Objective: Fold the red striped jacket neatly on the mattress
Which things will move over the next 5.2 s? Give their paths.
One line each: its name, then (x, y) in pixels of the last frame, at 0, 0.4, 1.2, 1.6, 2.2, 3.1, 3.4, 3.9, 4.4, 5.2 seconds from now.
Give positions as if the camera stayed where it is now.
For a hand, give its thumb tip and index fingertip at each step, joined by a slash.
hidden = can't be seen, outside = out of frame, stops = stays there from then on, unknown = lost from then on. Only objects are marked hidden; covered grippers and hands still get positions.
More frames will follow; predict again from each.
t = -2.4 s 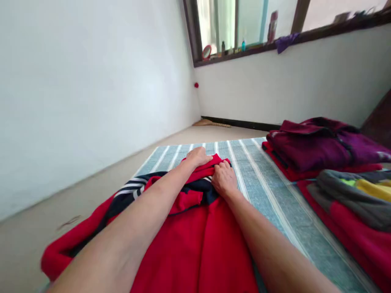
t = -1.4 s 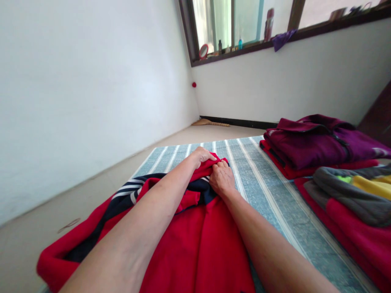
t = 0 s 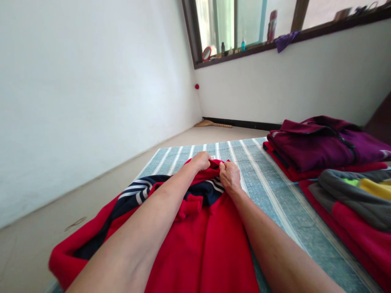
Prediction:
left hand: (207, 164)/(212, 164) (205, 162)/(209, 162) (218, 158)/(216, 162) (220, 157)/(217, 159) (211, 156)/(211, 156) unknown
right hand: (222, 162)/(219, 171) (218, 167)/(220, 168) (226, 165)/(224, 173) (228, 165)/(226, 171) (227, 166)/(222, 168) (227, 168)/(223, 162) (226, 168)/(220, 164) (227, 167)/(221, 164) (221, 168)/(215, 162) (222, 169)/(215, 165)

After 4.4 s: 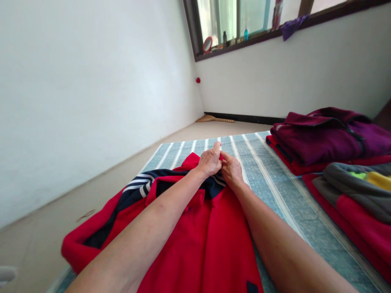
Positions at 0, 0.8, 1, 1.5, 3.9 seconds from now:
left hand: (220, 160)/(221, 146) (206, 170)/(211, 170) (205, 167)/(209, 168) (198, 162)/(198, 164) (182, 157)/(179, 155)

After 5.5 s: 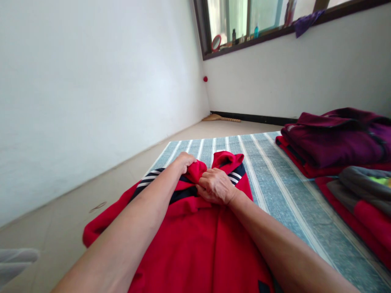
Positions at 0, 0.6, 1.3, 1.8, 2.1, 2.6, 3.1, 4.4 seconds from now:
right hand: (198, 185)/(204, 189) (196, 185)/(202, 187) (197, 182)/(202, 184) (197, 182)/(203, 184) (198, 182)/(203, 183) (202, 177)/(207, 175) (207, 175)/(215, 177) (236, 157)/(232, 161)

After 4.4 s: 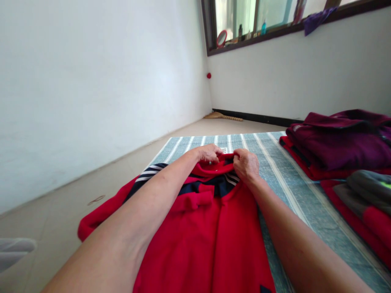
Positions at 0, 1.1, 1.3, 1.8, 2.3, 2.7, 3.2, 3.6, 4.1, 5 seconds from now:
left hand: (216, 164)/(222, 165) (217, 162)/(218, 159) (216, 164)/(217, 162) (215, 160)/(219, 159) (214, 162)/(212, 163) stops
right hand: (238, 156)/(233, 159) (234, 157)/(231, 154) (233, 157)/(231, 154) (233, 157)/(230, 154) (233, 157)/(229, 157) (224, 159)/(221, 160) (218, 165)/(217, 169) (218, 165)/(216, 169) (218, 165)/(217, 168) (206, 175)/(213, 173)

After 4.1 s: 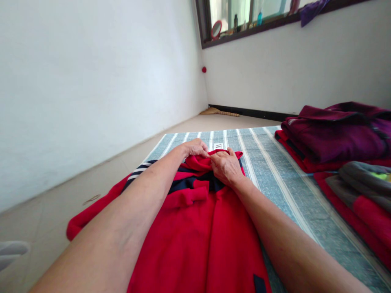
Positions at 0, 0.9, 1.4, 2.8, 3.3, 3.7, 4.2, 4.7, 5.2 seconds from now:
left hand: (209, 159)/(205, 157) (209, 159)/(206, 159) (208, 159)/(206, 160) (207, 160)/(207, 158) (208, 161)/(207, 160) (209, 163)/(208, 160) (208, 161)/(208, 161) (209, 159)/(210, 160) (195, 161)/(194, 145)
right hand: (213, 161)/(212, 164) (201, 171)/(208, 169) (204, 171)/(210, 171) (205, 167)/(209, 170) (234, 151)/(228, 147) (235, 159)/(223, 152) (231, 156)/(224, 148) (231, 154)/(228, 143) (230, 154)/(228, 144)

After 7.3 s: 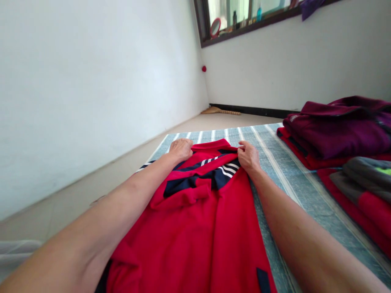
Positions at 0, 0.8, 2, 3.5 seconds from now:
red jacket with navy and white stripes: (188, 216) (189, 213) (189, 212) (174, 273)
left hand: (190, 152)/(191, 151) (240, 158)/(234, 155) (230, 142)/(231, 142) outside/(250, 266)
right hand: (240, 149)/(237, 143) (244, 151)/(242, 142) (237, 157)/(230, 151) (230, 174)/(226, 167)

